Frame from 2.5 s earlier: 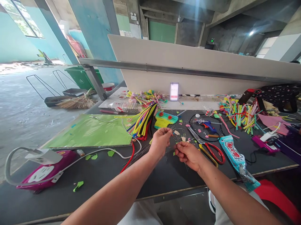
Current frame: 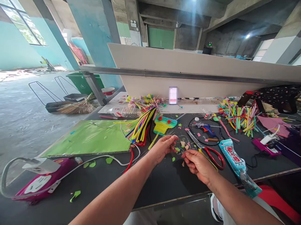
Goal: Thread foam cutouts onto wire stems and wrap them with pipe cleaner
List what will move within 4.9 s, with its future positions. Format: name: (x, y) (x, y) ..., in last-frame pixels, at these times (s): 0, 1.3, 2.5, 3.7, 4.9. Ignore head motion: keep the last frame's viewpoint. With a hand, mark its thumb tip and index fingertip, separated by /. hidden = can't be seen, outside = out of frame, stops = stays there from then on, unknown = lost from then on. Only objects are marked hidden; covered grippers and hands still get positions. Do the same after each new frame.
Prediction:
wire stems with foam cutouts: (182, 149) (184, 147) (181, 147) (183, 149) (198, 154)
left hand: (175, 137)/(178, 139) (184, 148)/(181, 139) (179, 140)/(179, 133) (179, 140)/(182, 145) (197, 157)/(191, 155)
right hand: (184, 153)/(183, 157) (184, 146)/(182, 150) (182, 146)/(178, 146) (188, 142)/(184, 144) (208, 139)/(204, 139)

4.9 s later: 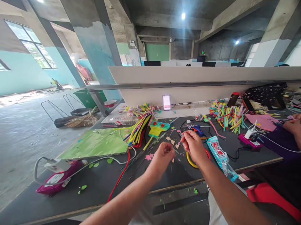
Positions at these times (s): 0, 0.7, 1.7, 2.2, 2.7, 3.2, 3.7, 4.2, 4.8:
wire stems with foam cutouts: (177, 146) (173, 148) (170, 150) stops
left hand: (175, 148)/(173, 147) (173, 153)/(174, 156) (163, 151)/(165, 149) (162, 147)/(165, 147) (162, 145)/(164, 148) (167, 155)/(169, 155) (170, 159)/(170, 162) (170, 163)/(171, 160) (171, 163)/(173, 165)
right hand: (184, 133)/(183, 134) (178, 137)/(177, 139) (174, 142)/(173, 144) (175, 142)/(173, 145) (172, 145)/(171, 149) (175, 141)/(174, 144) (173, 143)/(172, 147) (174, 142)/(173, 146) (172, 145)/(171, 149)

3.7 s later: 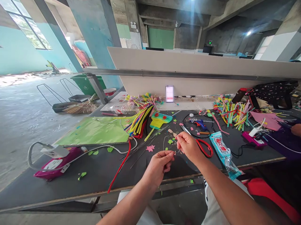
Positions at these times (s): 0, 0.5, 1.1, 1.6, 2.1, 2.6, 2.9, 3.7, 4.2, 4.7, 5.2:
wire stems with foam cutouts: (175, 145) (175, 145) (175, 145) (176, 146) (176, 146) (181, 145) (191, 140) (187, 143) (183, 140) (183, 138) (184, 141)
left hand: (174, 153)/(174, 155) (175, 157)/(175, 154) (175, 157)/(177, 159) (176, 157)/(177, 156) (171, 159)/(174, 163) (175, 156)/(178, 157) (173, 142)/(174, 143) (177, 130)/(175, 130) (178, 133)/(177, 133) (181, 139)/(179, 138) (183, 143)/(185, 144)
right hand: (177, 137)/(177, 141) (179, 136)/(178, 139) (177, 139)/(175, 142) (178, 138)/(176, 141) (180, 137)/(178, 140) (186, 132)/(185, 134) (197, 127)/(195, 129) (191, 128)/(189, 130) (189, 127)/(189, 130) (189, 129)/(186, 134) (185, 135)/(185, 139)

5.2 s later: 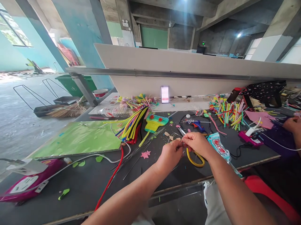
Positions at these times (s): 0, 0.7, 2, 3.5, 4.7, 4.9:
wire stems with foam cutouts: (182, 146) (181, 151) (175, 147) (173, 146) stops
left hand: (181, 148)/(183, 149) (183, 149)/(182, 152) (171, 139)/(174, 137) (171, 141)/(172, 145) (169, 134)/(170, 132) (168, 135)/(170, 133)
right hand: (182, 139)/(183, 144) (182, 143)/(181, 147) (181, 142)/(180, 145) (174, 146)/(173, 148) (179, 136)/(177, 136) (179, 136)/(178, 136)

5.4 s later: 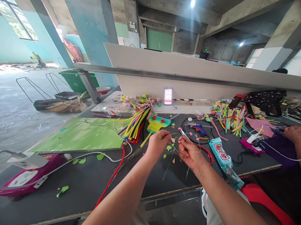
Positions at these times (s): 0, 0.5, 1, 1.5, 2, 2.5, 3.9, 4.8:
wire stems with foam cutouts: (176, 147) (176, 147) (176, 147) (177, 146) (182, 144) (186, 145) (176, 146) (174, 149)
left hand: (171, 135)/(172, 136) (170, 135)/(170, 137) (171, 135)/(170, 138) (172, 133)/(172, 132) (178, 138)/(179, 140) (192, 156)/(190, 155) (173, 135)/(175, 134) (176, 141)/(177, 144)
right hand: (181, 140)/(181, 140) (180, 142)/(180, 141) (180, 141)/(180, 140) (182, 139)/(181, 139) (187, 136)/(186, 136) (189, 134)/(188, 134) (181, 142)/(180, 143) (178, 146)/(176, 147)

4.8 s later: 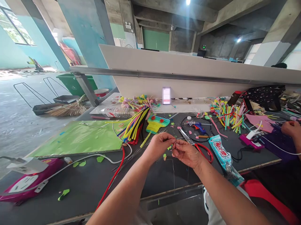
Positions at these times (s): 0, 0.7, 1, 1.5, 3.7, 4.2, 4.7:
wire stems with foam cutouts: (173, 148) (172, 146) (171, 146) (170, 146) (181, 144) (179, 143) (179, 143)
left hand: (174, 140)/(175, 143) (171, 138)/(172, 141) (170, 137)/(171, 139) (169, 138)/(170, 140) (149, 144)/(150, 143) (147, 138)/(149, 135) (150, 134)/(150, 132)
right hand: (176, 145)/(175, 146) (176, 147)/(172, 147) (176, 146)/(173, 145) (175, 147)/(171, 145) (188, 138)/(186, 137) (185, 138)/(183, 137) (185, 139)/(183, 138)

